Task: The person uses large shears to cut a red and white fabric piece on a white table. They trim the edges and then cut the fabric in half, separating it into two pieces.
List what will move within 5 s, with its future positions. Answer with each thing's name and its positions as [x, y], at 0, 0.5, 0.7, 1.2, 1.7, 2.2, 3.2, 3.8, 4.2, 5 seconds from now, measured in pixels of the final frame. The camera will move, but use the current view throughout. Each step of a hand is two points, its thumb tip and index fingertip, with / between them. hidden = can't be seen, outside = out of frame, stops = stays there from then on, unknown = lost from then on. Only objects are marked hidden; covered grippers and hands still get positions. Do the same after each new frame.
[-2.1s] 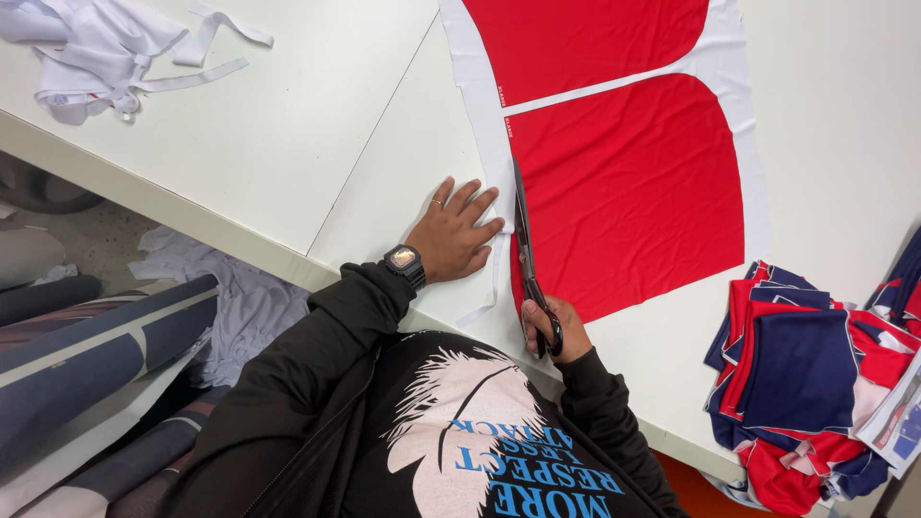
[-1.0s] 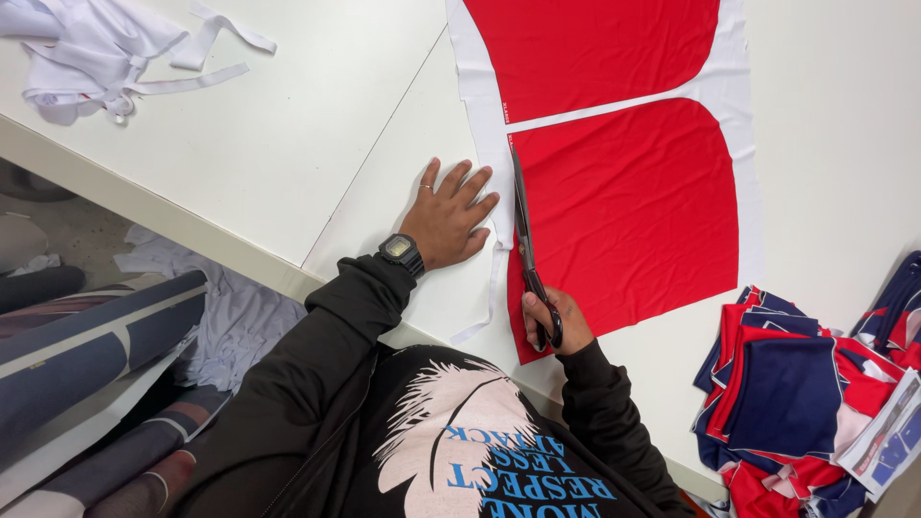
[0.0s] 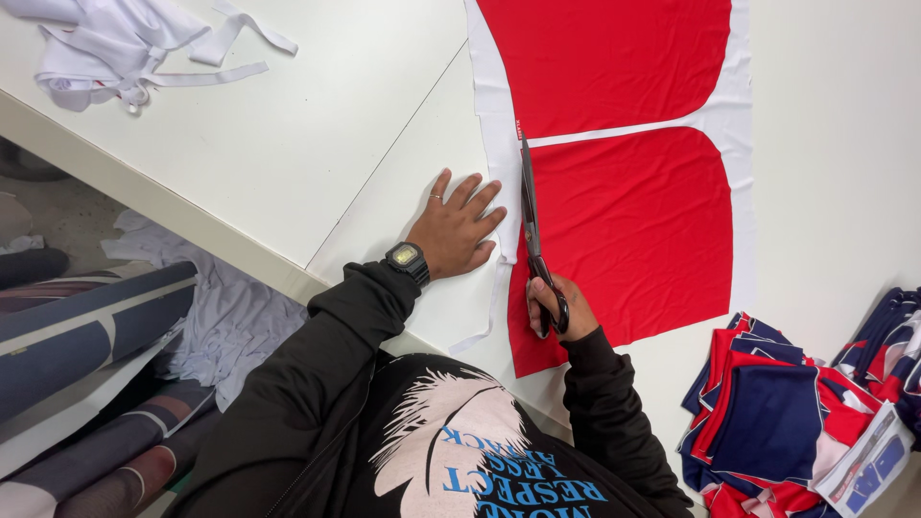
large black-handled shears: [534, 248] [532, 242] [531, 241] [535, 221] [533, 217] [533, 191] [534, 161] [540, 147] [538, 128] [534, 119]
left hand: [489, 244]/[499, 211] [488, 244]/[498, 211] [489, 244]/[499, 210] [487, 245]/[498, 211] [487, 245]/[497, 213] [485, 243]/[496, 211] [480, 159]/[478, 115] stops
right hand: [535, 276]/[533, 302] [527, 276]/[534, 301] [533, 275]/[532, 300] [538, 247]/[535, 272] [532, 247]/[539, 273] [538, 216]/[537, 243] [543, 184]/[544, 214] [552, 171]/[555, 201] [550, 150]/[556, 180] [547, 143]/[555, 175]

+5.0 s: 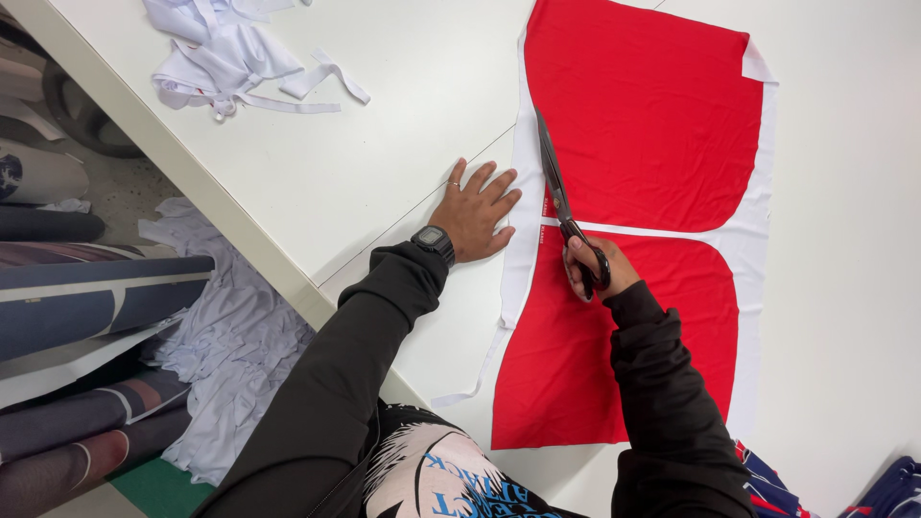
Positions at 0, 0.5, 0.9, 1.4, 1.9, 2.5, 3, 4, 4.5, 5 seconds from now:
large black-handled shears: [563, 210] [562, 203] [565, 197] [561, 195] [553, 189] [548, 171] [541, 170] [545, 162] [544, 162] [621, 208]
right hand: [571, 235]/[573, 265] [573, 223]/[568, 253] [574, 215]/[569, 245] [569, 213]/[570, 244] [556, 213]/[564, 243] [555, 188]/[555, 222] [547, 188]/[547, 220] [554, 178]/[548, 211] [545, 183]/[551, 214] [589, 271]/[628, 263]

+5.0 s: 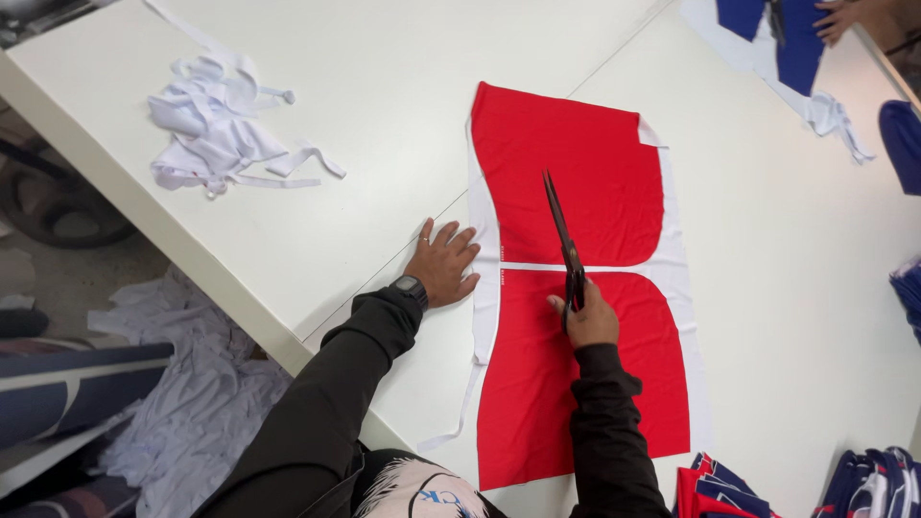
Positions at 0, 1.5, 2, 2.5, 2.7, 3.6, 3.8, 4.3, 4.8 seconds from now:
large black-handled shears: [568, 249] [510, 408] [503, 388] [501, 374] [501, 373] [498, 368] stops
left hand: [476, 280]/[476, 249] [470, 319]/[479, 288] [470, 330]/[479, 300] [473, 336]/[478, 303] unknown
right hand: [550, 304]/[581, 295] [516, 453]/[508, 459] [507, 426]/[506, 441] [504, 413]/[502, 428] [503, 412]/[500, 427] [500, 401]/[495, 421] stops

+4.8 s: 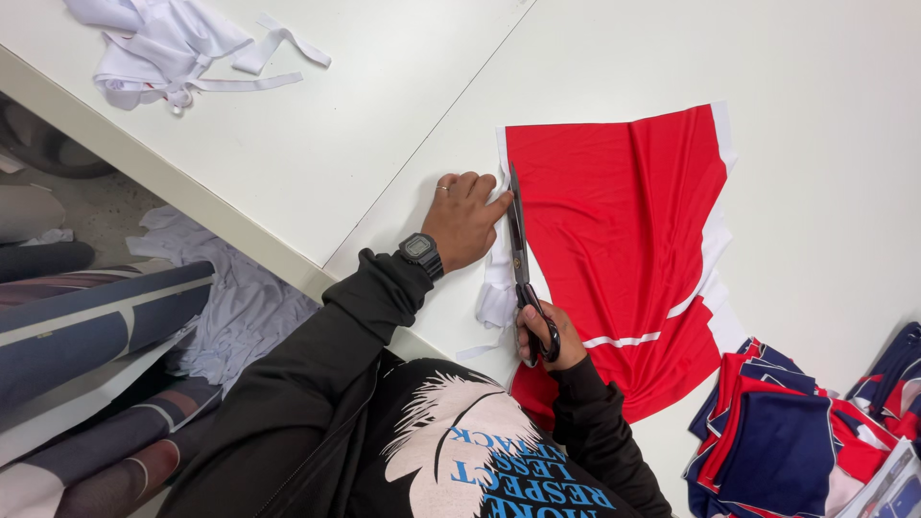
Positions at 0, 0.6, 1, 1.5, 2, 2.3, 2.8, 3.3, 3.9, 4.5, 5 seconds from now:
large black-handled shears: [521, 273] [522, 270] [521, 268] [520, 260] [519, 257] [518, 246] [518, 240] [518, 230] [566, 210] [688, 384] [650, 372]
white fabric trim strip: [495, 291] [495, 291] [495, 291] [495, 291] [495, 291] [495, 291] [495, 291] [495, 291] [505, 293] [172, 65] hidden
left hand: [483, 222]/[506, 194] [484, 221]/[498, 197] [485, 220]/[497, 199] [486, 219]/[498, 198] [486, 218]/[498, 197] [485, 218]/[498, 196] [484, 220]/[497, 197] [488, 218]/[496, 198] [492, 307]/[499, 287] [174, 73]/[150, 61] [364, 229]/[359, 209]
right hand: [527, 305]/[520, 327] [525, 304]/[522, 326] [525, 302]/[519, 323] [524, 293]/[518, 316] [522, 290]/[517, 312] [520, 280]/[516, 302] [521, 269]/[514, 292] [521, 262]/[518, 284] [557, 254]/[548, 267] [643, 385]/[638, 402] [615, 394]/[641, 398]

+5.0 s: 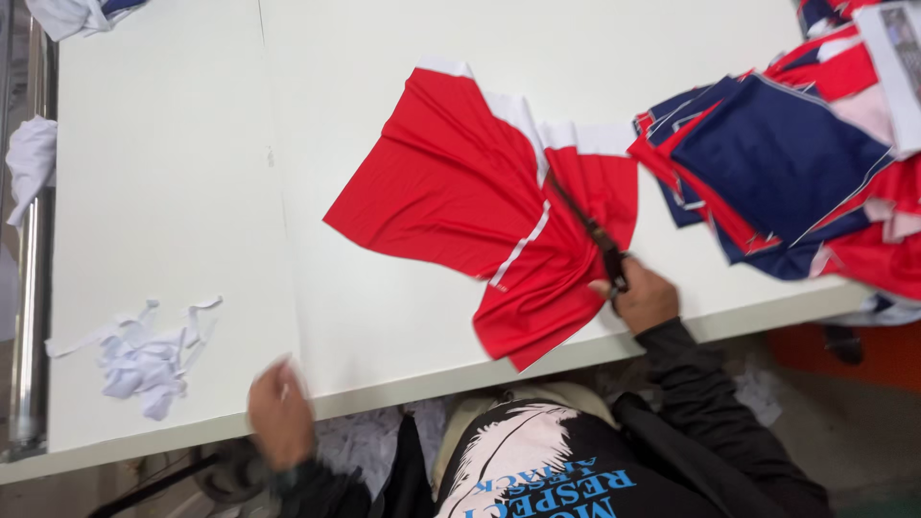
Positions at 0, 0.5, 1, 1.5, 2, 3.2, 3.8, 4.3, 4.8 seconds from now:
large black-handled shears: [597, 237] [607, 224] [489, 256] [636, 169] [572, 149] [569, 112] [529, 306] [521, 287] [502, 276]
red and white fabric piece: [499, 209] [460, 243] [346, 271] [393, 240] [400, 228] [383, 170] stops
left hand: [288, 376]/[283, 367] [324, 274]/[274, 270] [264, 305]/[229, 302] [310, 316]/[277, 305] [291, 276]/[267, 266] [340, 326]/[306, 320] [403, 245]/[385, 230] [437, 245]/[428, 235] [438, 244]/[428, 236]
right hand: [591, 284]/[621, 262] [611, 273]/[638, 262] [524, 283]/[538, 258] [624, 230]/[661, 224] [586, 196]/[614, 176] [575, 154]/[603, 139] [551, 332]/[558, 347] [537, 311]/[550, 332] [516, 300]/[533, 321]

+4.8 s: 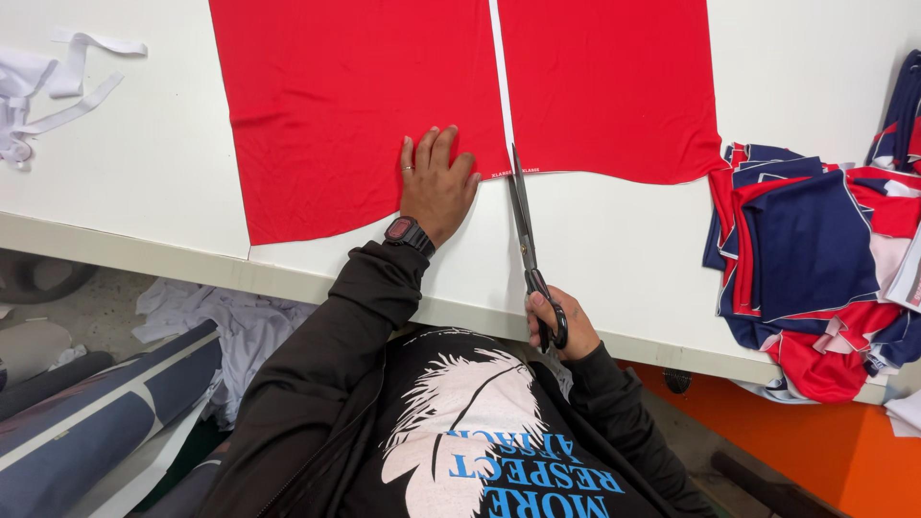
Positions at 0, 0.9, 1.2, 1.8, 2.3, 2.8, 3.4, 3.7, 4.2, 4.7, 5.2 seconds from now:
large black-handled shears: [528, 255] [529, 253] [530, 245] [524, 223] [525, 191] [525, 192] [519, 165] [521, 144] [520, 132] [518, 99] [518, 90]
right hand: [535, 290]/[530, 312] [531, 290]/[534, 313] [536, 279]/[532, 303] [523, 258]/[526, 283] [531, 223]/[523, 252] [530, 221]/[524, 252] [518, 194]/[523, 223] [532, 167]/[526, 202] [520, 158]/[520, 190] [527, 116]/[521, 158] [531, 104]/[522, 148]

